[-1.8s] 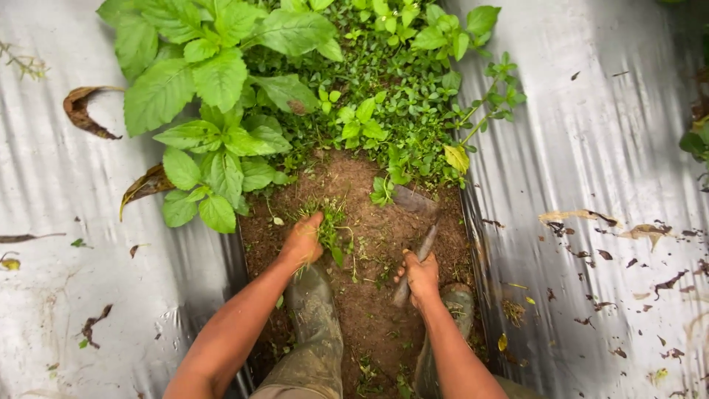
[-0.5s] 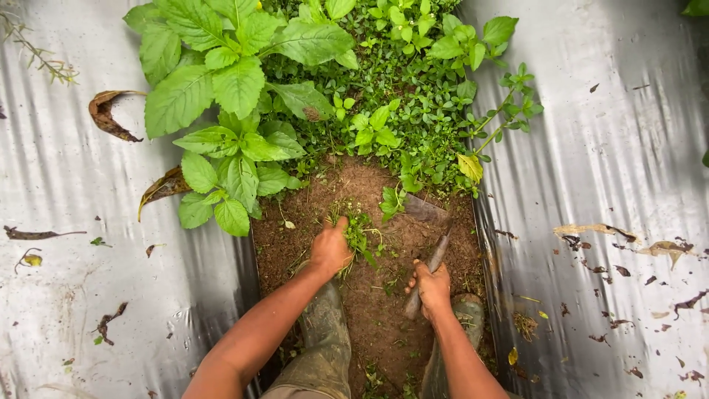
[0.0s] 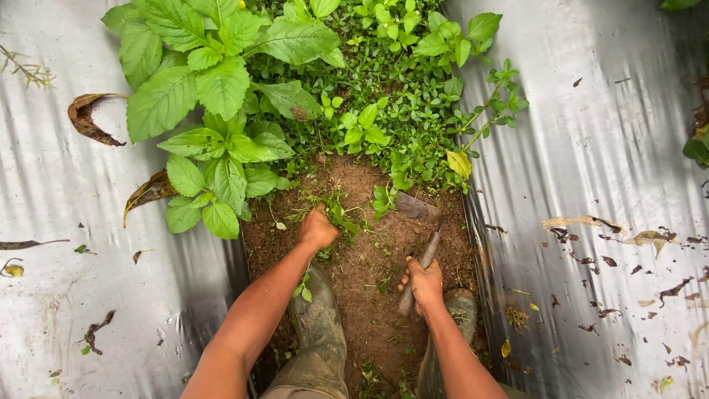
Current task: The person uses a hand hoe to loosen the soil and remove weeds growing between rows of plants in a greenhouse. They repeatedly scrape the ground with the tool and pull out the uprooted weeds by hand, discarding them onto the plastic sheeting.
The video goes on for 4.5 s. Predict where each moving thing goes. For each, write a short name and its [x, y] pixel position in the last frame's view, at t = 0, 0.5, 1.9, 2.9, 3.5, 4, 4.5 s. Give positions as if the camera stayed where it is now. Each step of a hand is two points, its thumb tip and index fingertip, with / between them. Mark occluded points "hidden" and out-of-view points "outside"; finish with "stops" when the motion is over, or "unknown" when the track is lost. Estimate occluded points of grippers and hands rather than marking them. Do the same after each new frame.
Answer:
bunch of pulled green weeds: [339, 219] [343, 218] [342, 220] [391, 275] [375, 300] [381, 254] [368, 286]
left hand: [334, 236]/[327, 211] [336, 236]/[330, 217] [326, 230]/[322, 225] [375, 266]/[386, 254] [369, 298]/[380, 293] [360, 241]/[407, 228] [347, 296]/[351, 257]

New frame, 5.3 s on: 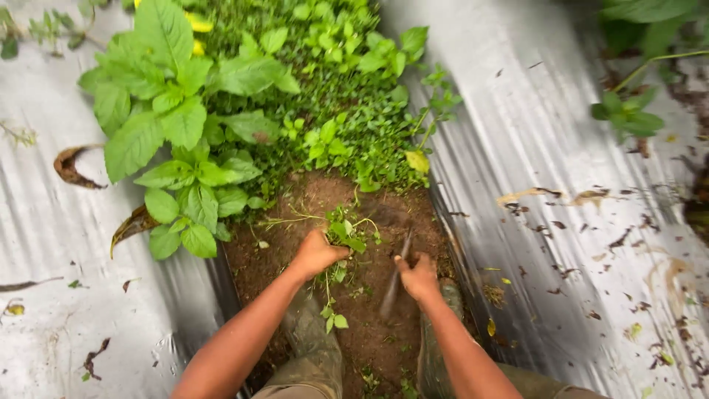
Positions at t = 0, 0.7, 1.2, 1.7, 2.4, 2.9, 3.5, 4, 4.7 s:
bunch of pulled green weeds: [345, 236] outside outside outside outside hidden hidden hidden hidden
left hand: [349, 259]/[339, 255] outside outside outside outside outside [376, 308]/[362, 283] [434, 211]/[475, 204] [425, 192]/[439, 174]
right hand: [396, 257]/[415, 256] outside outside outside outside outside [548, 320]/[533, 290] [423, 279]/[430, 266] [420, 244]/[416, 246]

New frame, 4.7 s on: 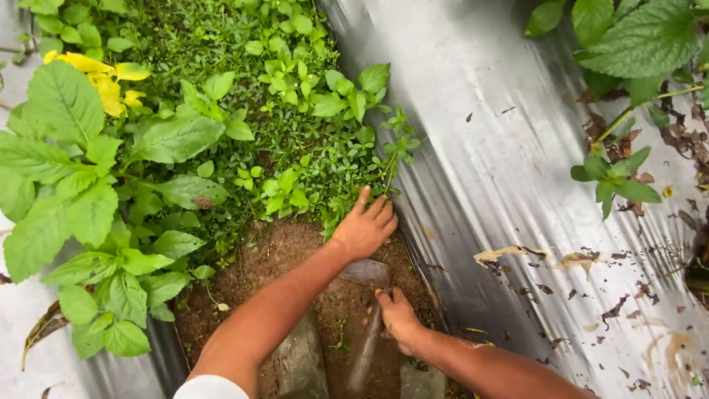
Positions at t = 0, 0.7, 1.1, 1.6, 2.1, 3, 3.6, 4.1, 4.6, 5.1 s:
hand hoe with wooden handle: [376, 314] [404, 304] [421, 222] [405, 223] [412, 227] [431, 226] [428, 206] [425, 201] [412, 209] [403, 206]
weed with long pale stem: hidden hidden [329, 191] [319, 202] [323, 202] [328, 196] [332, 191] [336, 183] [335, 192] [335, 197]
left hand: [383, 238]/[399, 217] [364, 235]/[381, 220] [363, 241]/[370, 236] [369, 242]/[370, 238] [362, 246]/[366, 243] [342, 261]/[340, 251] [377, 225]/[375, 218] [380, 225]/[381, 221] [375, 229]/[377, 231] [370, 230]/[373, 231]
right hand: [381, 293]/[379, 294] [386, 307]/[392, 293] [396, 239]/[415, 210] [380, 234]/[393, 207] [390, 244]/[402, 218] [405, 247]/[421, 217] [408, 217]/[425, 190] [402, 213]/[420, 186] [390, 226]/[401, 196] [386, 218]/[398, 185]

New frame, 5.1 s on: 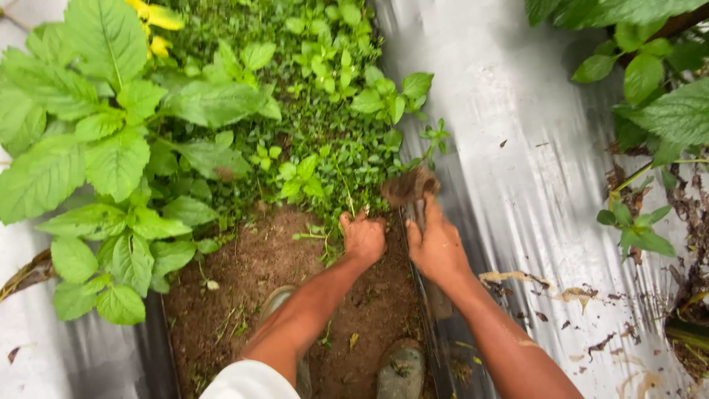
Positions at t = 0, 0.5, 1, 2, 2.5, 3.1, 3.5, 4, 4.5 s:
hand hoe with wooden handle: [425, 216] [430, 221] [422, 237] [425, 228] [422, 237] [434, 233] [445, 230] [469, 236] [479, 242]
weed with long pale stem: [348, 194] [338, 201] [351, 189] [345, 199] [334, 203] [312, 207] [355, 217] [413, 229] [412, 247]
left hand: [376, 233]/[378, 234] [385, 262]/[380, 224] [357, 244]/[364, 240] [356, 244]/[355, 232] [352, 250]/[355, 244] [349, 246]/[348, 232] [386, 245]/[385, 238] [391, 261]/[385, 262] [390, 279]/[384, 263]
right hand: [410, 225]/[426, 195] [418, 228]/[435, 199] [405, 250]/[418, 222] [415, 234]/[429, 211] [407, 244]/[417, 227] [420, 246]/[432, 223] [433, 237]/[448, 211] [455, 245]/[472, 217] [466, 251]/[482, 224]

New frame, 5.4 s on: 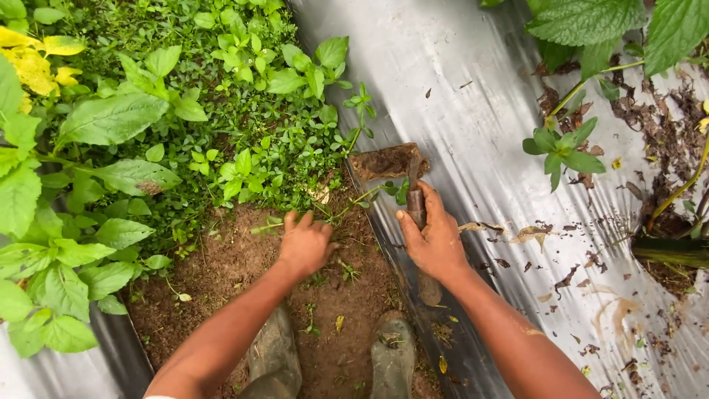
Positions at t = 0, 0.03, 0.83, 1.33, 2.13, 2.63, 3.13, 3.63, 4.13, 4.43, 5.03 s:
hand hoe with wooden handle: [417, 205] [414, 205] [402, 207] [410, 211] [386, 211] [364, 213] [346, 280] [343, 286] [329, 304] [333, 309] [315, 276]
weed with long pale stem: [354, 203] [354, 203] [251, 167] [245, 165] [229, 195] stops
left hand: [330, 249]/[325, 238] [338, 248]/[331, 234] [321, 215]/[312, 195] [300, 213]/[304, 210] [254, 290]/[257, 285] [315, 271]/[336, 243] [284, 253]/[292, 244] [283, 246]/[296, 230] [276, 251]/[281, 245] [242, 276]/[250, 264] [245, 294]/[231, 249]
right hand: [404, 216]/[417, 184] [402, 216]/[415, 184] [392, 219]/[406, 188] [396, 222]/[411, 193] [371, 222]/[385, 189] [349, 223]/[365, 193] [338, 273]/[352, 264] [338, 277]/[344, 277] [324, 295]/[328, 295] [332, 295]/[334, 302] [301, 270]/[306, 274]

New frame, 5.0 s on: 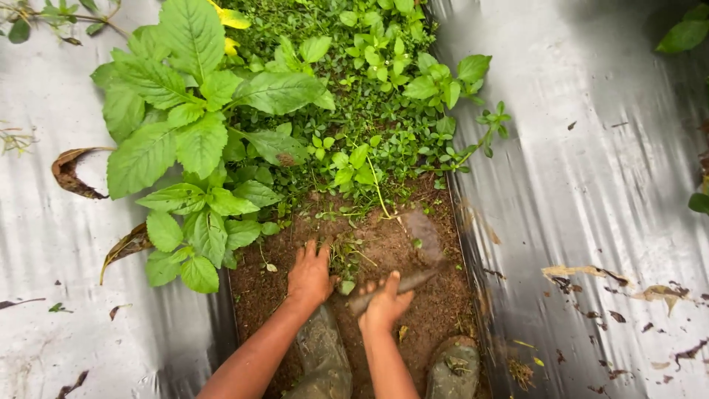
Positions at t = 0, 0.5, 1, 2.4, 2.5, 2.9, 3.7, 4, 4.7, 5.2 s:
hand hoe with wooden handle: [407, 283] [408, 264] [395, 293] [396, 236] [389, 227] [389, 223] [375, 276] [403, 258] [370, 216] [376, 220]
weed with long pale stem: [376, 183] [376, 183] [376, 183] [376, 183] [376, 183] [376, 183] [361, 222] [370, 226] [418, 230] [418, 230]
left hand: [332, 282]/[328, 236] [305, 282]/[324, 247] [329, 262]/[387, 244] [313, 260]/[318, 248] [313, 261]/[319, 247] [307, 276]/[320, 243] [325, 276]/[354, 252] [299, 271]/[312, 252] [303, 266]/[298, 247] [307, 269]/[301, 252]
right hand: [394, 273]/[397, 278] [393, 260]/[396, 262] [377, 299]/[381, 308] [384, 230]/[387, 232] [376, 224]/[380, 226] [373, 223]/[379, 222] [360, 292]/[367, 294] [388, 254]/[392, 257] [355, 221]/[358, 227] [361, 229]/[366, 232]

